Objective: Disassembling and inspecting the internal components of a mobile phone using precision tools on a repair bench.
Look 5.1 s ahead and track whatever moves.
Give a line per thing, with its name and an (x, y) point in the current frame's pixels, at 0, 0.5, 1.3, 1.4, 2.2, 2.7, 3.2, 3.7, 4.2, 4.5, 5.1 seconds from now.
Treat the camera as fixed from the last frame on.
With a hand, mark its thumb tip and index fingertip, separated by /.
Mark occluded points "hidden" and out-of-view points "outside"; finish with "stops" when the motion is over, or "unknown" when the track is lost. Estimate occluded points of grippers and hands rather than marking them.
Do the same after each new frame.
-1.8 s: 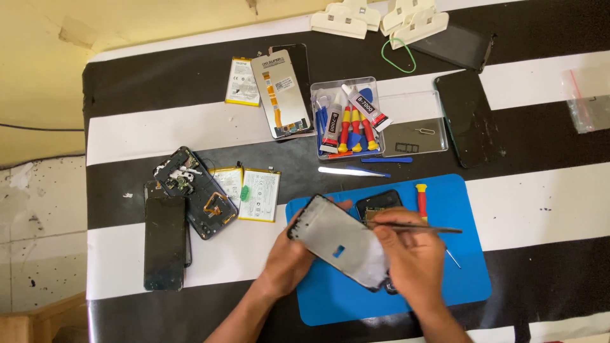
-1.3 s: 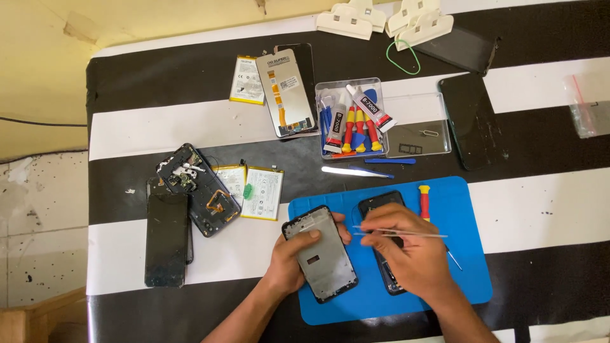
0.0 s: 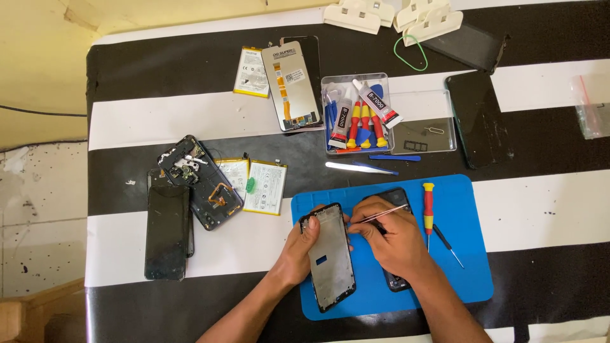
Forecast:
phone midframe with silver plate: (328, 257) (328, 259) (327, 257) (328, 258) (327, 260) (325, 257) (329, 256) (328, 254) (318, 254) (323, 246) (324, 245)
metal tweezers: (377, 215) (374, 218) (370, 224) (386, 227) (374, 221) (409, 210) (473, 210) stops
small black screwdriver: (446, 243) (446, 243) (446, 243) (446, 243) (446, 243) (446, 243) (446, 243) (471, 224) (344, 204) (350, 196) (351, 203)
left hand: (314, 219)/(347, 215) (321, 219)/(347, 216) (314, 201)/(348, 219) (327, 202)/(349, 226) (325, 203)/(346, 228) (328, 207)/(347, 216) (315, 219)/(347, 218) (302, 226)/(342, 198) (311, 215)/(331, 197) (316, 220)/(317, 180) (314, 205)/(335, 194)
right hand: (352, 223)/(351, 224) (349, 225)/(348, 225) (350, 225)/(348, 239) (356, 230)/(357, 242) (348, 223)/(347, 236) (377, 221)/(372, 216) (460, 227)/(476, 232) (469, 245)/(472, 211) (352, 210)/(347, 189) (352, 203)/(355, 179) (357, 204)/(360, 188)

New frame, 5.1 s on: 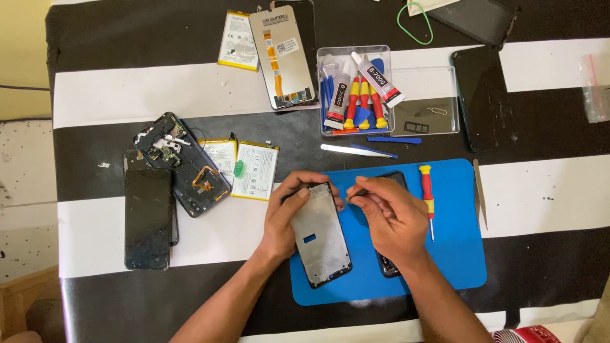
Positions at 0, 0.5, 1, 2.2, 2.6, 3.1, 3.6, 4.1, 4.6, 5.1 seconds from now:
small black screwdriver: (355, 195) (342, 187) (334, 193) (337, 198) (338, 195) (335, 200) stops
left hand: (309, 193)/(331, 180) (316, 184)/(338, 181) (318, 195)/(331, 181) (322, 195)/(333, 182) (319, 191)/(332, 181) (321, 191)/(332, 181) (318, 189)/(332, 182) (318, 187)/(334, 182) (320, 186)/(334, 181) (315, 183)/(333, 183)
right hand: (355, 192)/(359, 175) (344, 181)/(343, 167) (340, 188)/(330, 176) (340, 196)/(327, 193) (346, 191)/(336, 188) (344, 195)/(335, 198) (350, 189)/(344, 193) (345, 194)/(336, 199) (346, 195)/(336, 201) (349, 190)/(337, 198)

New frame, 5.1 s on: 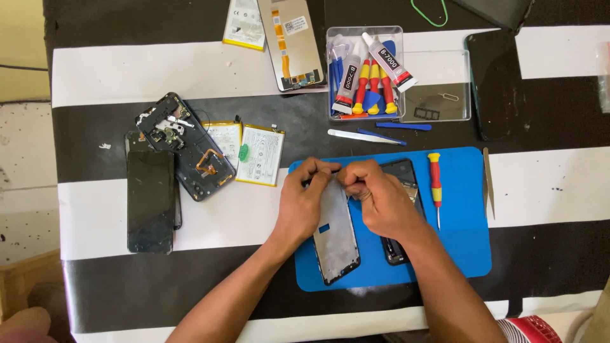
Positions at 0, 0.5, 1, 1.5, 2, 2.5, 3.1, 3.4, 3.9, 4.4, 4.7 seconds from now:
left hand: (323, 168)/(340, 169) (325, 166)/(341, 170) (326, 166)/(342, 171) (325, 166)/(340, 181) (326, 167)/(340, 179) (324, 169)/(338, 180) (321, 159)/(342, 175) (323, 159)/(338, 181) (324, 157)/(342, 176) (327, 156)/(344, 175) (326, 156)/(339, 182)
right hand: (357, 176)/(345, 184) (356, 178)/(348, 184) (355, 180)/(347, 189) (351, 182)/(342, 187) (349, 183)/(336, 181) (345, 186)/(332, 177) (347, 178)/(333, 170) (347, 180)/(335, 176) (352, 175)/(343, 171) (353, 181)/(341, 179) (351, 182)/(339, 180)

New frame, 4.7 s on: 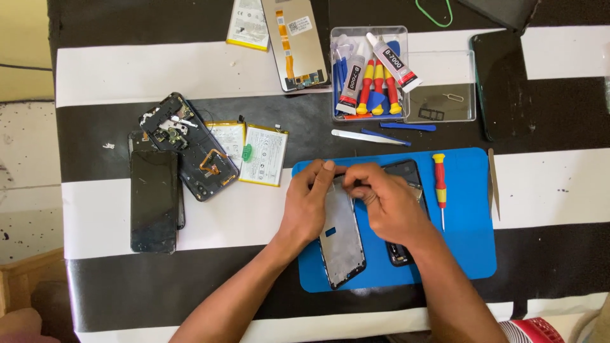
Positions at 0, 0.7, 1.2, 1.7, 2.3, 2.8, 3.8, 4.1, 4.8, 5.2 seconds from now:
metal tweezers: (494, 183) (494, 183) (494, 183) (504, 179) (399, 190) (390, 185) (397, 191) (395, 196) (400, 196) (430, 183)
small black screwdriver: (354, 185) (354, 187) (453, 200) (472, 203) stops
left hand: (330, 157)/(343, 182) (331, 161)/(350, 178) (328, 174)/(345, 176) (330, 187)/(336, 175) (314, 184)/(342, 175) (300, 168)/(339, 174) (294, 170)/(327, 171) stops
right hand: (355, 182)/(343, 180) (370, 189)/(356, 195) (447, 190)/(450, 166) (484, 189)/(492, 187) (371, 208)/(375, 193) (365, 200)/(372, 190) (365, 201)/(378, 193) (364, 199)/(375, 199) (368, 204)/(379, 197) (390, 181)/(409, 183)

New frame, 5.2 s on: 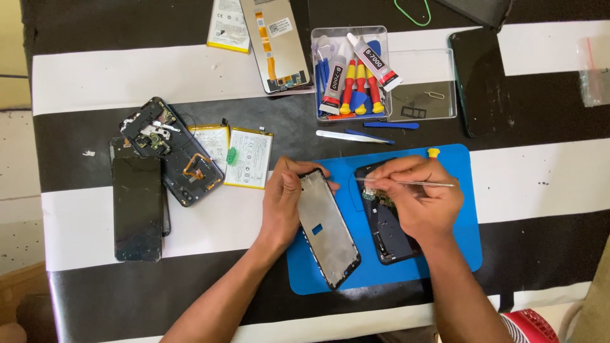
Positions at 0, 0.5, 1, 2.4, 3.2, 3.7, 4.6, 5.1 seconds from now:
phone midframe with silver plate: (326, 228) (322, 228) (314, 236) (319, 233) (317, 240) (306, 228) (314, 211) (307, 215)
metal tweezers: (406, 182) (386, 187) (384, 187) (380, 188) (435, 196) stops
small black screwdriver: (454, 200) (454, 200) (454, 200) (454, 200) (454, 200) (454, 200) (423, 189) (340, 185)
left hand: (279, 172)/(312, 173) (275, 173)/(309, 173) (290, 164)/(317, 176) (291, 171)/(321, 176) (293, 170)/(325, 169) (257, 178)/(311, 146) (293, 186)/(319, 142) (319, 201)/(319, 155)
right hand: (373, 181)/(391, 182) (358, 192)/(370, 184) (362, 192)/(369, 185) (354, 195)/(359, 188) (432, 204)/(452, 187) (332, 243)/(335, 247) (415, 202)/(409, 185) (349, 182)/(348, 156)

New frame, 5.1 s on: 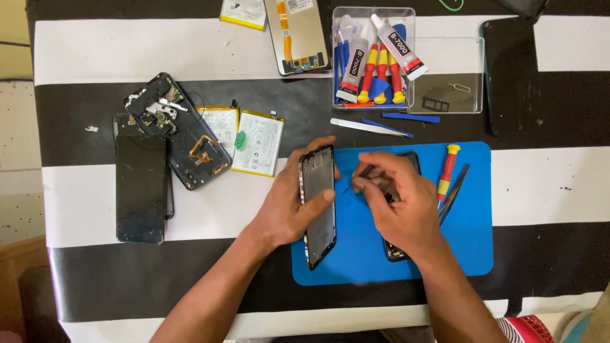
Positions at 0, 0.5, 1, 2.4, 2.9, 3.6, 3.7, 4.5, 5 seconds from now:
right hand: (364, 176)/(365, 148) (353, 179)/(345, 161) (354, 178)/(336, 164) (358, 166)/(343, 161) (359, 162)/(350, 164) (353, 166)/(343, 173) (353, 167)/(345, 175) (362, 171)/(348, 175) (360, 169)/(347, 170)

